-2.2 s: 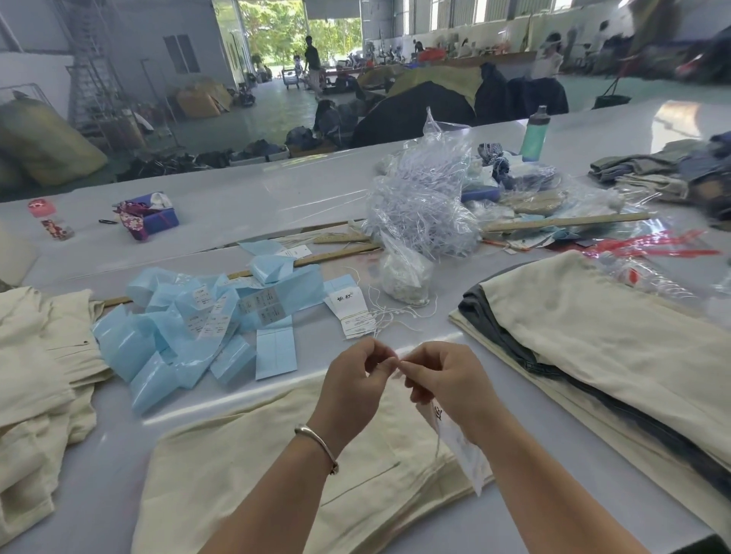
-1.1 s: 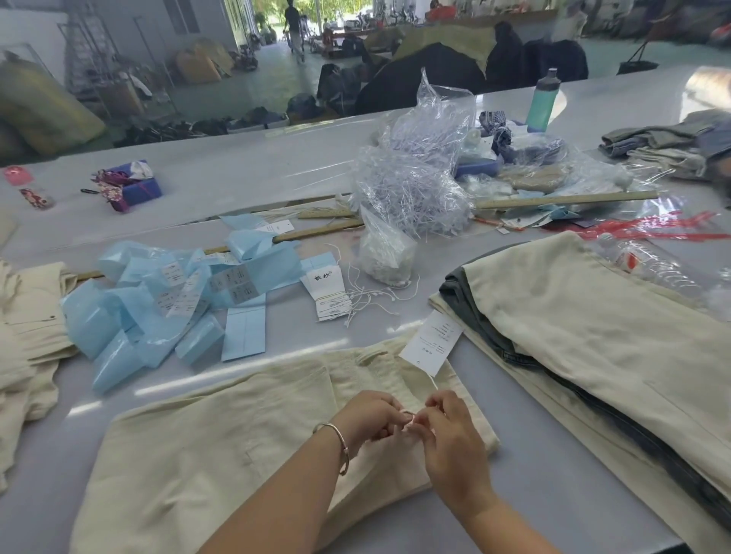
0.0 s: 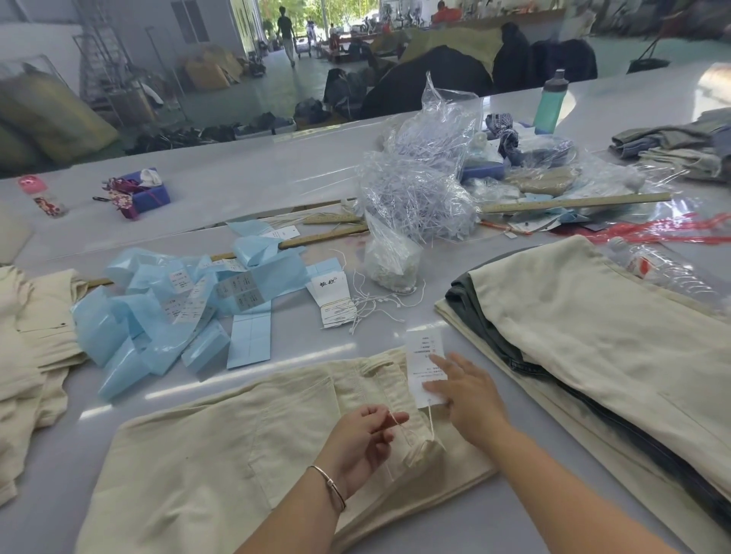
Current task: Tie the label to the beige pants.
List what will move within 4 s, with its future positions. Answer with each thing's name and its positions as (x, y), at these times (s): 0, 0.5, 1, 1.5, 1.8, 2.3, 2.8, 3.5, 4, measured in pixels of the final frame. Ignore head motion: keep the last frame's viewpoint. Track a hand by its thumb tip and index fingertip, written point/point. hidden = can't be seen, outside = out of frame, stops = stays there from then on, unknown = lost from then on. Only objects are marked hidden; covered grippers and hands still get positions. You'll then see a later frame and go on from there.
beige pants: (280, 455) (280, 455) (280, 455) (280, 455) (280, 455) (280, 455) (280, 455) (317, 466) (323, 496)
white hang tag with string: (426, 367) (438, 409) (493, 415) (446, 417) (445, 422) (445, 430) (450, 444) (460, 416) hidden
left hand: (389, 411)/(389, 414) (398, 412)/(396, 405) (409, 420)/(409, 425) (426, 411)/(428, 420) (425, 418)/(425, 426) (423, 423)/(424, 431) (424, 430)/(411, 432) (144, 514)/(63, 517) (162, 464)/(156, 435)
right hand: (439, 396)/(419, 380) (441, 386)/(432, 369) (422, 410)/(420, 412) (434, 413)/(431, 409) (431, 414)/(428, 404) (431, 422)/(427, 411) (426, 430)/(424, 417) (287, 422)/(300, 347) (316, 419)/(358, 424)

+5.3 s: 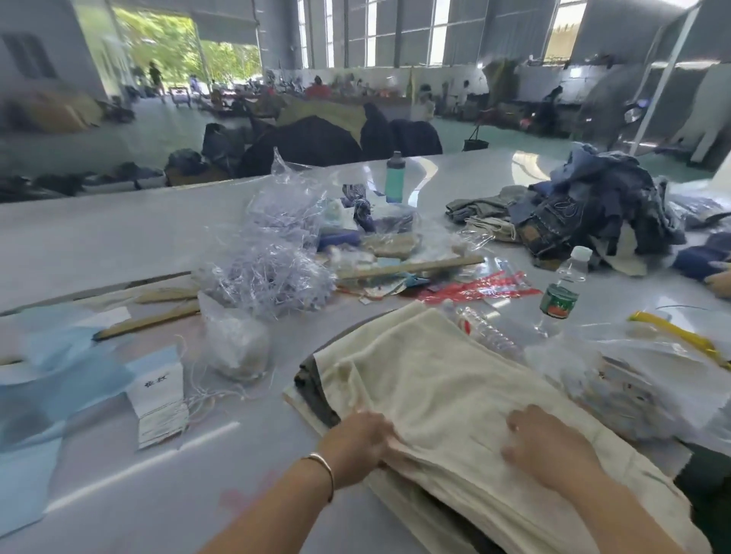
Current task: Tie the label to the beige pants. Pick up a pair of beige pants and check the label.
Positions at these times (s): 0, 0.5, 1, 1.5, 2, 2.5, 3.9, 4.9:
beige pants: (474, 417) (404, 415) stops
left hand: (387, 431)/(393, 420) outside unknown
right hand: (496, 436)/(501, 420) outside unknown

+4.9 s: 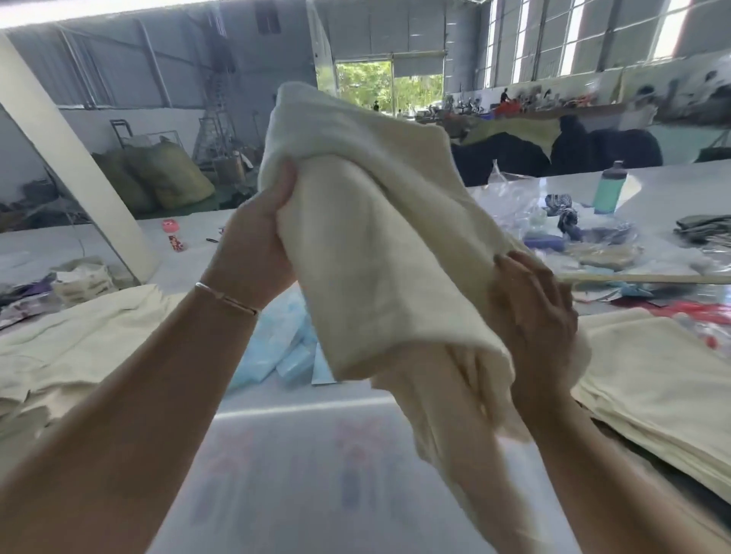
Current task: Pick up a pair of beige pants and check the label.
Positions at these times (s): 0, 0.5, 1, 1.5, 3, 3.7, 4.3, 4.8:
beige pants: (405, 274) (380, 501) (369, 501) (369, 504) (379, 502) (389, 504) (390, 497) (392, 497)
left hand: (297, 167)/(336, 183) (251, 487)/(233, 443) (347, 499)/(340, 467) (433, 458)/(432, 458) (472, 451)/(460, 437) (485, 481)/(475, 457) (479, 459)/(468, 434) (453, 431)/(457, 413)
right hand: (500, 284)/(501, 258) (420, 479)/(421, 445) (485, 447)/(488, 437) (410, 507)/(393, 500) (479, 444)/(486, 427) (475, 463)/(477, 464) (476, 458)/(463, 444) (468, 441)/(462, 423)

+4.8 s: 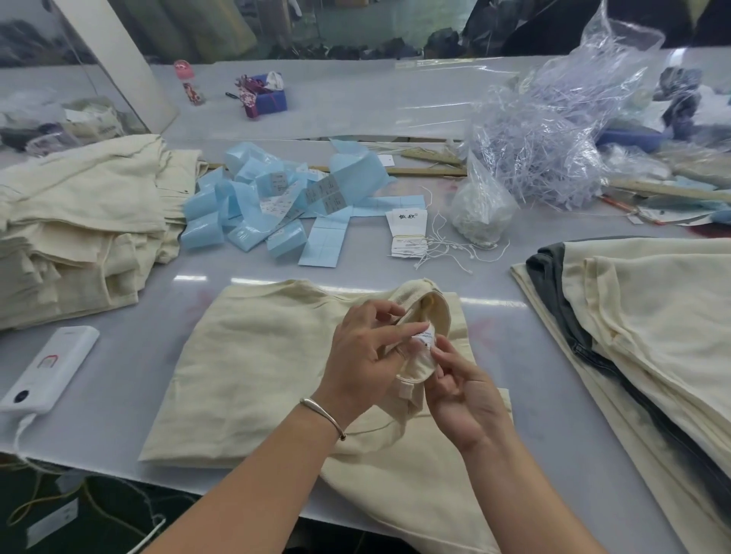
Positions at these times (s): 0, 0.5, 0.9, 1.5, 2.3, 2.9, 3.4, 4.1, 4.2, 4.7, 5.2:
beige pants: (326, 388) (383, 395) stops
small printed sticker: hidden hidden hidden (227, 191) (227, 191) (227, 195) (247, 181) (388, 215) (393, 202) (398, 182) (396, 178)
left hand: (412, 339)/(424, 320) (306, 311)/(305, 314) (241, 248)/(240, 248) (264, 220)/(256, 217) (260, 230)/(254, 207) (256, 217)/(258, 207) (247, 211)/(248, 209) (393, 248)/(388, 245) (396, 233)/(393, 231) (400, 217)/(394, 212) (395, 216)/(390, 213)
right hand: (427, 353)/(429, 332) (372, 281)/(376, 269) (278, 252)/(277, 244) (274, 227)/(282, 201) (266, 219)/(266, 214) (261, 222)/(257, 220) (306, 212)/(299, 211) (424, 239)/(431, 219) (426, 233)/(431, 217) (410, 225)/(414, 197) (410, 226)/(410, 206)

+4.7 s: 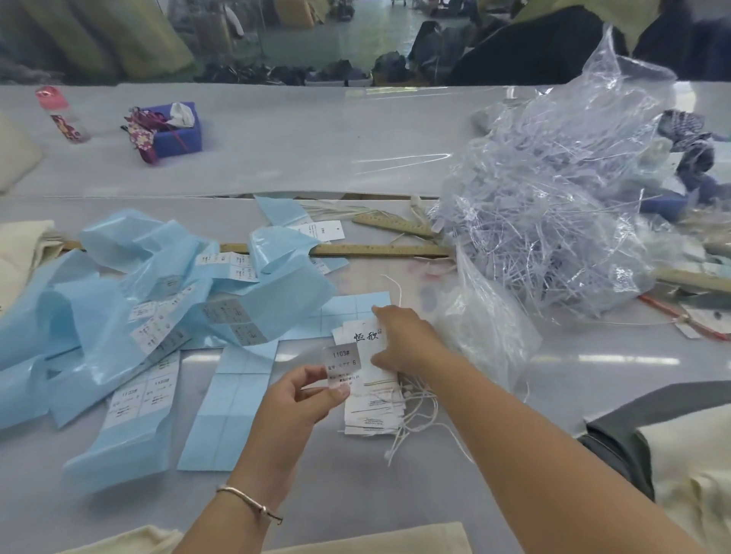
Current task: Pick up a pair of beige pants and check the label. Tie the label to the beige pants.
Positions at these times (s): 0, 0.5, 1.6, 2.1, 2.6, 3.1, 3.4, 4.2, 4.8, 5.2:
small printed sticker: (343, 366) (337, 363) outside hidden hidden hidden hidden hidden hidden hidden
white hang tag: (370, 368) (371, 368) outside outside outside outside outside hidden hidden hidden
left hand: (353, 389)/(342, 370) (343, 398)/(336, 371) outside outside unknown
right hand: (372, 354)/(374, 302) (372, 355)/(370, 316) outside outside outside outside outside outside unknown

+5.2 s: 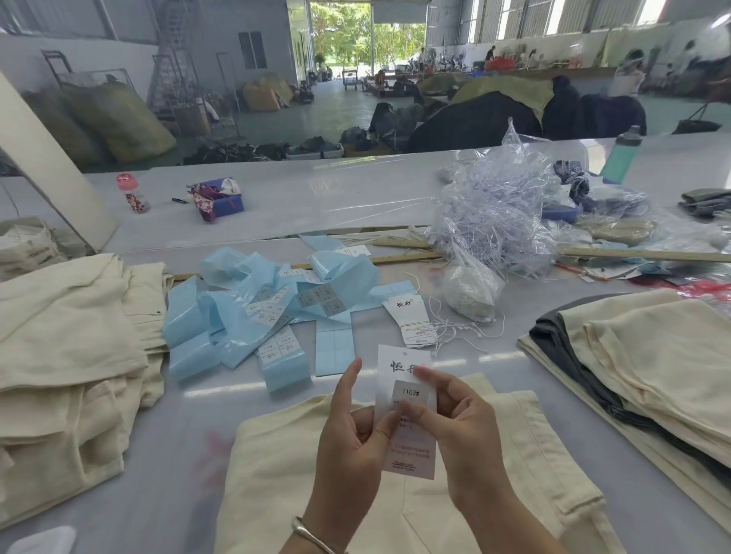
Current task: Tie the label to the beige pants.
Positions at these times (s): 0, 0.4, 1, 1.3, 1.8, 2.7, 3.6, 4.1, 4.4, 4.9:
small printed sticker: (409, 406) (410, 413) (429, 420) (435, 400) (410, 406) (396, 413) (400, 428) (391, 454) hidden hidden
white hang tag: (407, 412) (409, 412) (428, 417) (435, 400) (408, 404) (394, 412) (399, 425) (390, 447) (388, 466) (463, 462)
thin white string: hidden hidden hidden hidden (452, 333) (437, 353) (417, 358) (396, 380) (382, 408) (439, 407)
left hand: (403, 407)/(366, 358) (411, 420)/(372, 371) (416, 390)/(420, 395) (426, 374)/(430, 379) (405, 383)/(401, 381) (391, 389)/(386, 387) (394, 394)/(383, 385) (392, 395)/(402, 390) (381, 408)/(389, 411) (432, 408)/(433, 410)
right hand: (399, 407)/(413, 370) (416, 377)/(423, 362) (433, 377)/(437, 369) (444, 370)/(438, 364) (466, 355)/(460, 342) (446, 352)/(442, 350) (424, 361)/(423, 350) (397, 383)/(400, 371) (391, 409)/(395, 396) (450, 428)/(446, 400)

